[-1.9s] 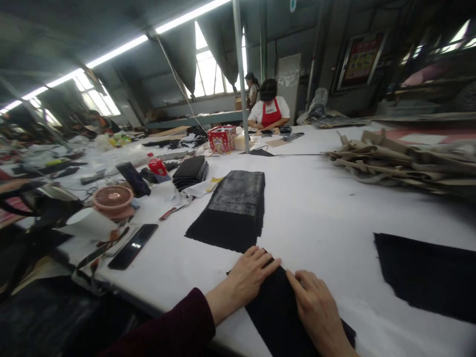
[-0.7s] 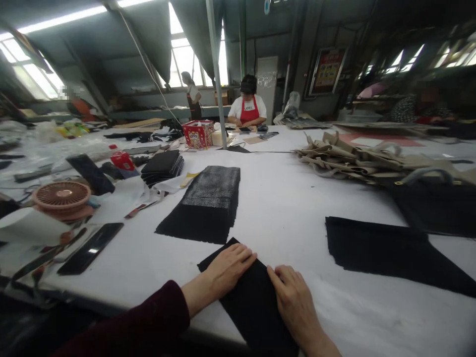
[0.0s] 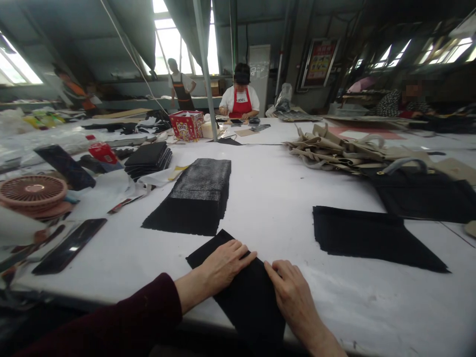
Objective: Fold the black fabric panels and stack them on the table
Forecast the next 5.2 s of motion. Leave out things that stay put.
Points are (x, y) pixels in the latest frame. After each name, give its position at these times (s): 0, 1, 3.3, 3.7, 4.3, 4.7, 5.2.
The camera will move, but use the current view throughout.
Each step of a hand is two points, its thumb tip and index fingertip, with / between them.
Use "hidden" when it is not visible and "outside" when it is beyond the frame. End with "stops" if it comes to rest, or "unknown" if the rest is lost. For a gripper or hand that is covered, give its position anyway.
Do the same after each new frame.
black fabric panel: (249, 296) (246, 300) hidden (245, 283) (248, 279) (347, 271) (353, 247)
left hand: (240, 263)/(258, 255) (254, 274)/(276, 265) unknown
right hand: (276, 275)/(264, 263) (289, 288)/(277, 274) unknown

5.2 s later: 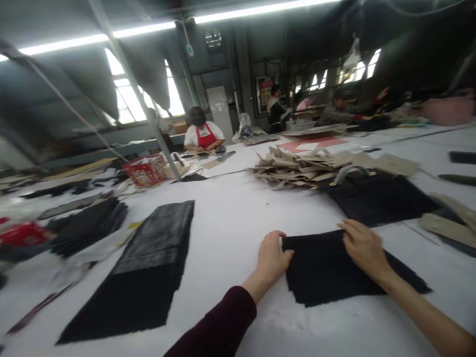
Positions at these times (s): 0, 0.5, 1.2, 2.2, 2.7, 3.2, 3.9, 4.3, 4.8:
black fabric panel: (119, 302) (114, 309) (120, 309) (113, 314) hidden hidden outside outside outside
left hand: (289, 252)/(285, 238) (152, 288)/(155, 289) (141, 282)/(150, 282) (135, 280)/(138, 280) unknown
right hand: (349, 234)/(337, 226) (279, 277)/(274, 265) (167, 277)/(157, 285) (168, 279)/(155, 284) (166, 279)/(158, 283) (167, 284)/(170, 292) (204, 317)/(202, 312) (195, 328)/(192, 312) (191, 332)/(185, 316)

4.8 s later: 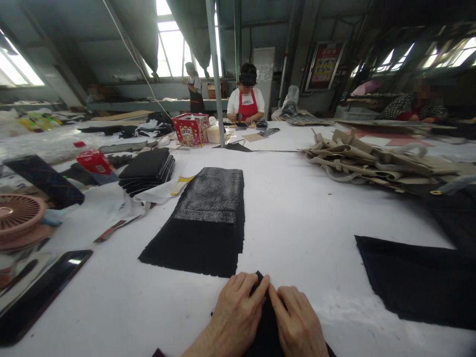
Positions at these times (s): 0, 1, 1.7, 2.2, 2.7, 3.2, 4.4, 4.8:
black fabric panel: (266, 332) (267, 331) (266, 336) (268, 354) outside outside outside outside
left hand: (258, 297)/(271, 279) (259, 295)/(269, 277) (256, 293)/(263, 273) (260, 300)/(271, 284) (261, 307)/(275, 286) (266, 315)/(282, 293) (282, 334)/(305, 320) (287, 343)/(317, 336)
right hand: (281, 304)/(268, 285) (279, 304)/(267, 284) (280, 302)/(266, 286) (279, 303)/(269, 289) (295, 320)/(280, 304) (310, 338)/(292, 318) outside/(321, 349) outside

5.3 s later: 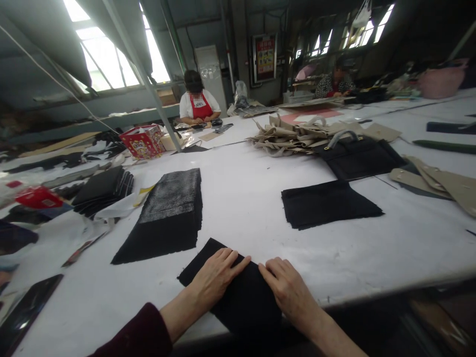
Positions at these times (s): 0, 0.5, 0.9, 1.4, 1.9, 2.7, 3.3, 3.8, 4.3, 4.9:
black fabric panel: (242, 297) (242, 302) (243, 303) (244, 303) (245, 302) (243, 299) (240, 270) (322, 241) (317, 217) (322, 220)
left hand: (229, 271)/(252, 258) (232, 273)/(256, 258) (232, 276)/(263, 264) (234, 277)/(267, 267) (238, 278)/(267, 267) (229, 282)/(253, 263) (224, 253)/(225, 255) (298, 212)/(297, 214) (296, 192)/(298, 190) (298, 189)/(301, 193)
right hand: (271, 276)/(257, 268) (277, 280)/(265, 269) (282, 283)/(270, 272) (288, 287)/(275, 273) (297, 295)/(281, 278) (260, 284)/(257, 266) (259, 266)/(261, 254) (348, 210)/(333, 211) (335, 183)/(324, 179) (324, 188)/(318, 189)

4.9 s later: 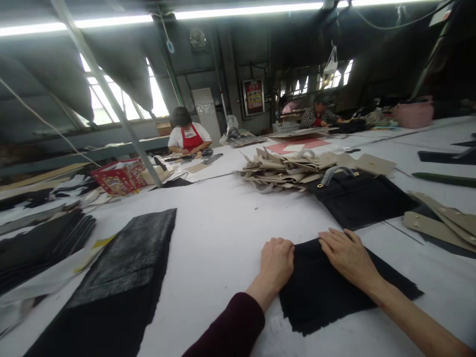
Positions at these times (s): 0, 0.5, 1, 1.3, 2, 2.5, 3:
black fabric panel: (331, 288) (300, 261) stops
black fabric panel: (89, 327) (89, 327) outside outside outside hidden hidden
left hand: (293, 249)/(297, 252) (217, 270)/(215, 266) (121, 310)/(131, 311) (114, 310)/(121, 309) unknown

